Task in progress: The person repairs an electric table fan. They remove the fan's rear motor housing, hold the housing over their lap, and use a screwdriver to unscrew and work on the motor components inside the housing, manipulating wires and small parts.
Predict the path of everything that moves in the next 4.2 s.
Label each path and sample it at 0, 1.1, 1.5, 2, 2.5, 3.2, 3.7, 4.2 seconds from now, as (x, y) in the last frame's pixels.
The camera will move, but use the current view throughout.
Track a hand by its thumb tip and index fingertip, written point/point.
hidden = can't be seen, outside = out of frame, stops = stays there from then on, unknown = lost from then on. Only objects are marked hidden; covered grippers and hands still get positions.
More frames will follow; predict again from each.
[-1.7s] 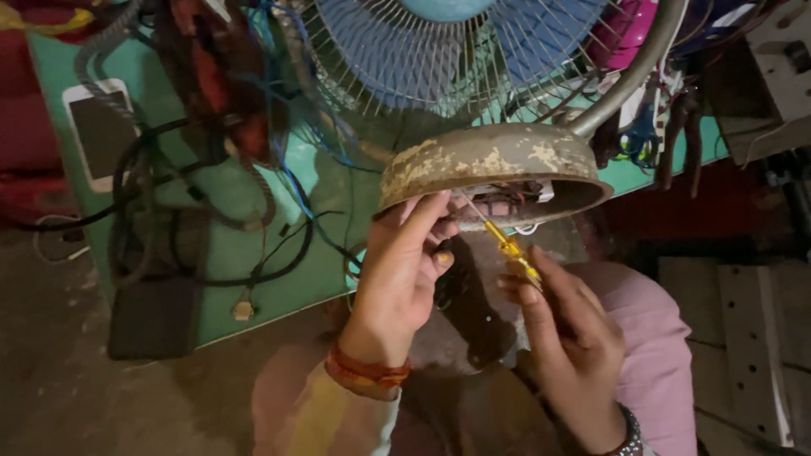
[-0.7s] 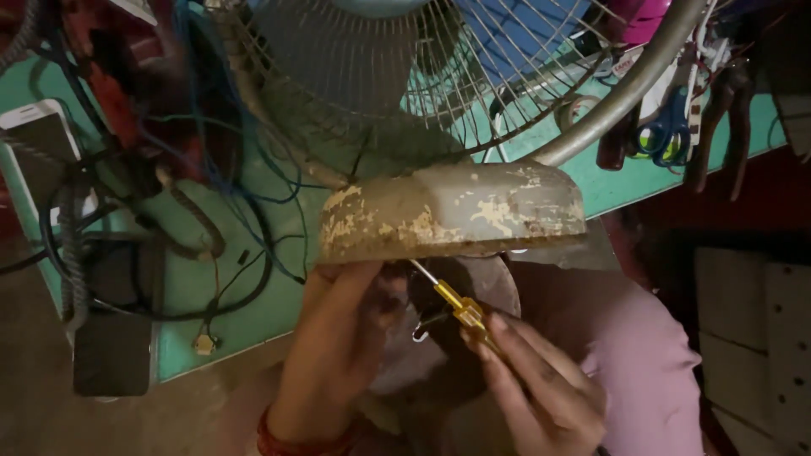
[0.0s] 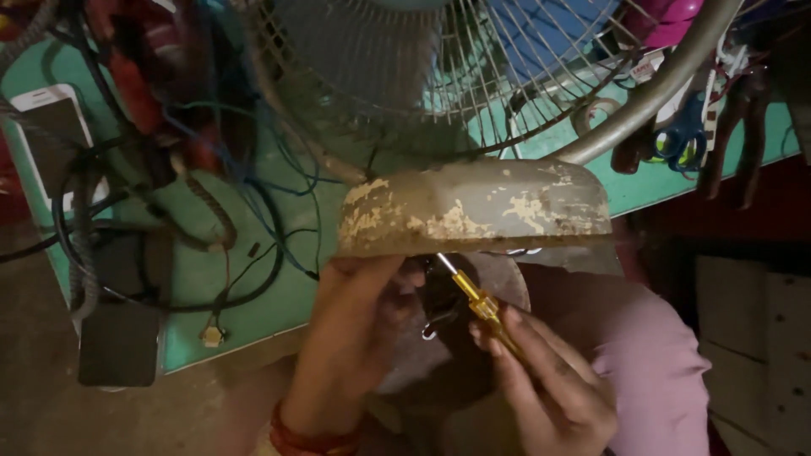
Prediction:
yellow-handled screwdriver: (484, 307) (495, 309) (479, 321) (461, 309) (455, 309) (601, 347) (583, 350) (561, 346)
left hand: (395, 248)/(397, 244) (373, 238)/(393, 225) (366, 244)/(400, 230) (364, 251)/(390, 230) (366, 247)/(393, 230) (396, 253)/(398, 230) stops
right hand: (498, 349)/(509, 310) (502, 358)/(522, 319) (492, 361)/(505, 326) (474, 353)/(487, 316) (467, 354)/(480, 316) (616, 387)/(633, 366) (600, 392)/(619, 364) (580, 390)/(593, 354)

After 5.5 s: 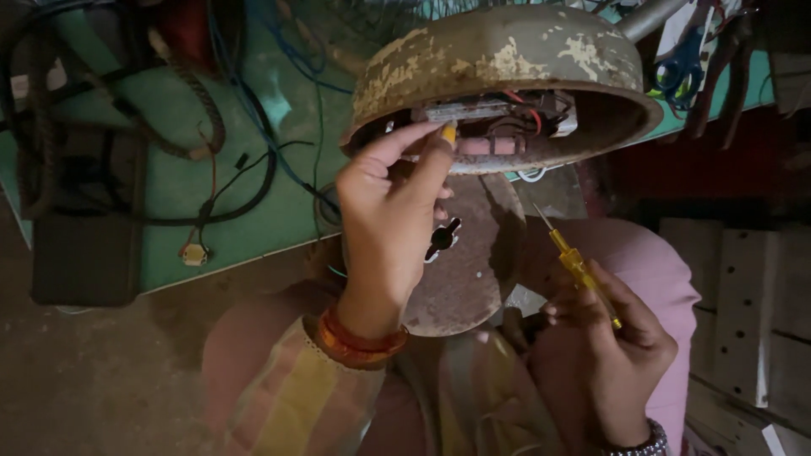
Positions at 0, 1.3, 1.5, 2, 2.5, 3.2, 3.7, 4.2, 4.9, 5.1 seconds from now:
yellow-handled screwdriver: (572, 260) (547, 217) (568, 218) (544, 302) (469, 249) (639, 180) (684, 184) (713, 88) (695, 95) (693, 99)
thin black wire with small round connector: hidden hidden (436, 160) (436, 161) (445, 164) (460, 159) (464, 159) (462, 158) (449, 157) (449, 157)
left hand: (446, 144)/(443, 123) (439, 143)/(444, 117) (405, 144)/(417, 117) (405, 154)/(419, 130) (411, 154)/(430, 132) (419, 145)/(439, 129) (426, 142)/(444, 126) (425, 139)/(442, 122) (428, 157)/(448, 120) (431, 159)/(450, 120)
right hand: (589, 293)/(593, 262) (572, 259)/(591, 219) (592, 251)/(608, 224) (558, 241)/(567, 272) (464, 197)/(467, 188) (658, 131)/(647, 134) (711, 143)/(689, 145) (739, 127)/(720, 124) (702, 132)/(698, 125) (699, 135)/(693, 127)

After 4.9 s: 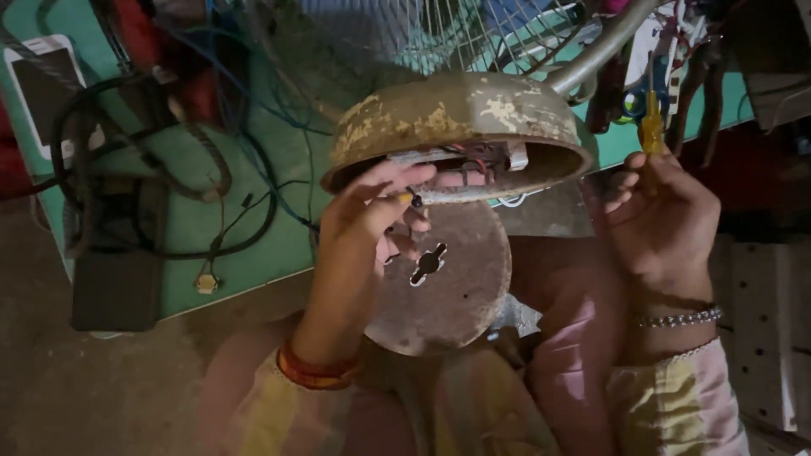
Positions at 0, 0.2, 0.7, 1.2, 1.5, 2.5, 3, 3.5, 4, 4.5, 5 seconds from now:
left hand: (396, 202)/(415, 168) (397, 204)/(417, 167) (389, 207)/(406, 163) (385, 213)/(417, 176) (392, 217)/(414, 172) (377, 212)/(419, 169) (367, 204)/(415, 169) (354, 200)/(419, 166) (351, 184)/(406, 162) (333, 206)/(382, 195) (414, 245)/(405, 225)

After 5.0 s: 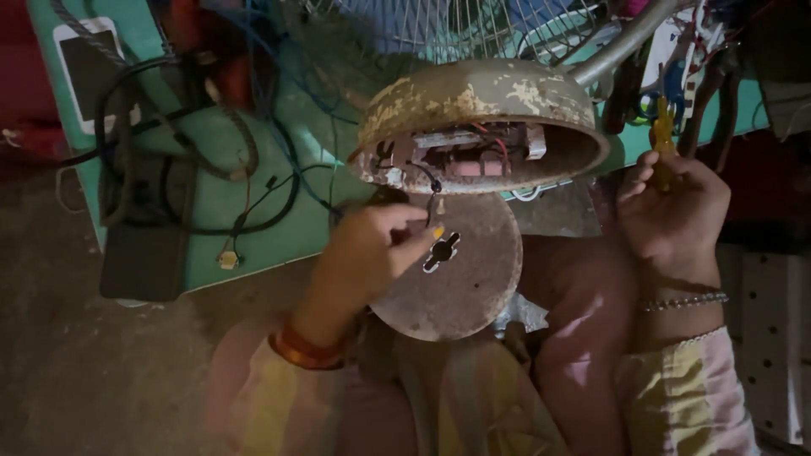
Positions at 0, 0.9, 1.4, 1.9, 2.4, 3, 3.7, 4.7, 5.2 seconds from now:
thin black wire with small round connector: (436, 186) (434, 187) (430, 187) (429, 189) (421, 180) (419, 196) stops
left hand: (435, 235)/(426, 217) (431, 222)/(425, 209) (426, 208)/(428, 186) (424, 207)/(425, 185) (425, 199)/(409, 179) (493, 244)/(498, 206) (441, 212)/(451, 224) (440, 213)/(450, 216) (477, 233)/(501, 219)

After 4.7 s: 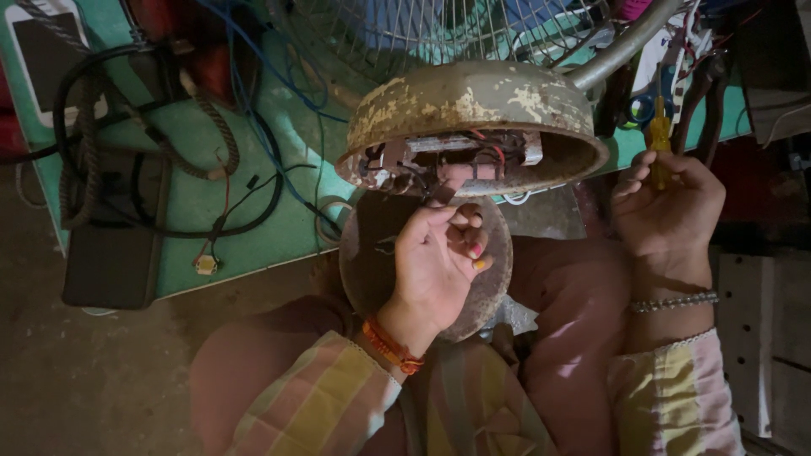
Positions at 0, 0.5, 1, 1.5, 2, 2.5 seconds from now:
left hand: (442, 209)/(451, 212) (480, 230)/(504, 217) (486, 215)/(487, 162) (477, 211)/(483, 165) (493, 241)/(491, 182) (471, 234)/(473, 204)

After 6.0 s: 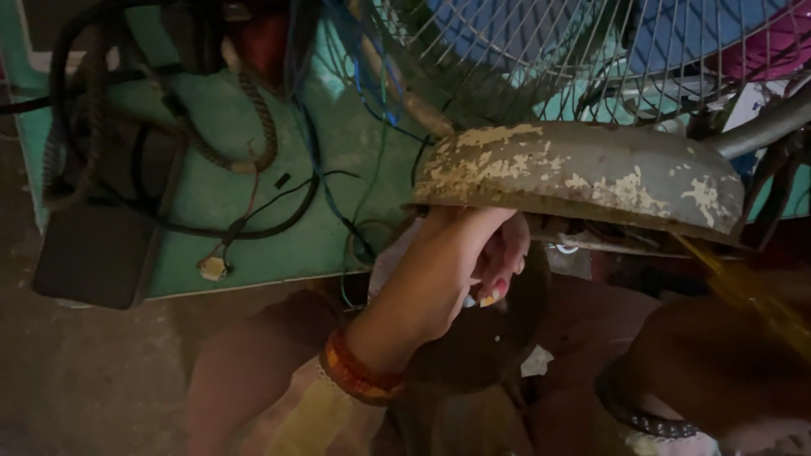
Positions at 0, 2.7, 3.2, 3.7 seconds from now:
yellow-handled screwdriver: hidden hidden (710, 301) (698, 323)
left hand: (507, 189)/(527, 195) (497, 198)/(507, 232) (504, 208)/(511, 234) (495, 236)/(511, 237)

